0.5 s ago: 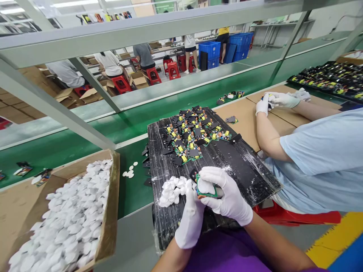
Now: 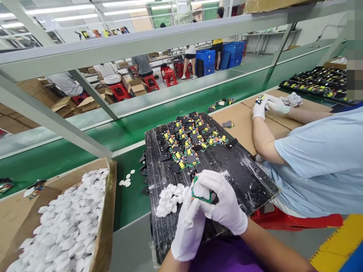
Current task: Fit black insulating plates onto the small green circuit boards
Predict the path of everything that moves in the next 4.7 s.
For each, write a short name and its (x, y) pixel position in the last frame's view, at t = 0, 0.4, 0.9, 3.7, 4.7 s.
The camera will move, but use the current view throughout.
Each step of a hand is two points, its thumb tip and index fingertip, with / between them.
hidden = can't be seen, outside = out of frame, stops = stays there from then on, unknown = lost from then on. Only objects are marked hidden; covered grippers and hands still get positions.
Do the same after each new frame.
green circuit board with black plate and white pad: (202, 190) (199, 201) (202, 204) (193, 194) (180, 194)
left hand: (198, 199)/(197, 181) (192, 196)/(201, 190) (196, 197)/(200, 202) unknown
right hand: (198, 203)/(201, 182) (197, 220)/(191, 196) (200, 218)/(195, 204) (203, 199)/(197, 191) (198, 196)/(195, 194)

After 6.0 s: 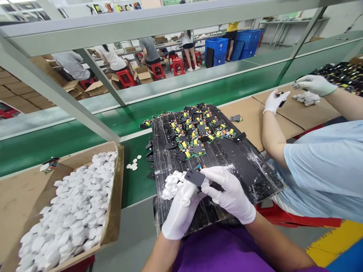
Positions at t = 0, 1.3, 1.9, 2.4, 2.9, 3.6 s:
green circuit board with black plate and white pad: (196, 178) (205, 172) (208, 176) (204, 182) (208, 181) (205, 184)
left hand: (197, 180)/(201, 175) (198, 181)/(198, 172) (201, 181)/(205, 180) (200, 175)/(201, 193) unknown
right hand: (204, 187)/(199, 172) (204, 186)/(196, 177) (203, 192)/(203, 175) (198, 193)/(200, 172) (198, 195)/(201, 174) (199, 198)/(200, 170)

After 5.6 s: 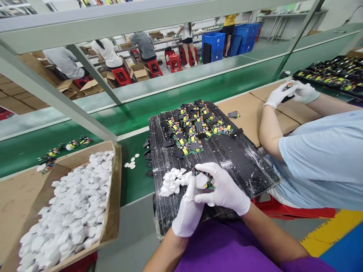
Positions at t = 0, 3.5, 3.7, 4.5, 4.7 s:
green circuit board with black plate and white pad: (203, 181) (199, 172) (196, 172) (198, 179) (197, 181)
right hand: (194, 198)/(195, 167) (188, 180)/(185, 169) (186, 183)/(185, 173) (198, 182)/(192, 173) (204, 175)/(196, 168)

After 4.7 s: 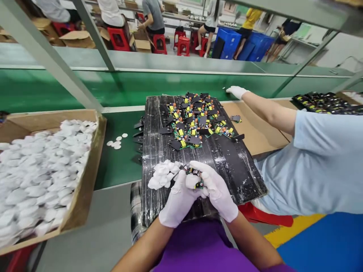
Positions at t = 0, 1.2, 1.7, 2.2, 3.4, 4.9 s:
green circuit board with black plate and white pad: (193, 179) (203, 126) (169, 102) (142, 83) stops
green circuit board with black plate: hidden hidden hidden (143, 125) (153, 126) (138, 184)
left hand: (188, 168)/(196, 172) (192, 175)/(203, 174) unknown
right hand: (201, 174)/(193, 164) (199, 135)/(201, 114) unknown

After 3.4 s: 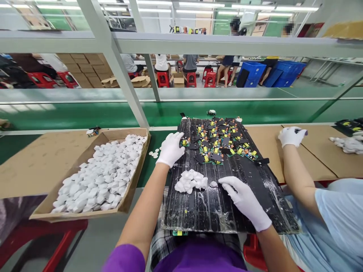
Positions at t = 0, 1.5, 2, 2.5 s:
green circuit board with black plate: (184, 141) (171, 185) hidden hidden
left hand: (182, 148)/(184, 135) (161, 184)/(171, 180) unknown
right hand: (225, 185)/(220, 183) (219, 193)/(216, 185) unknown

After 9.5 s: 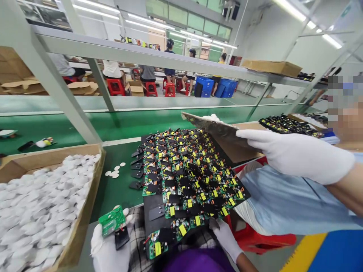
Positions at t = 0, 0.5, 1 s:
green circuit board with black plate: (113, 222) (110, 205) (108, 189)

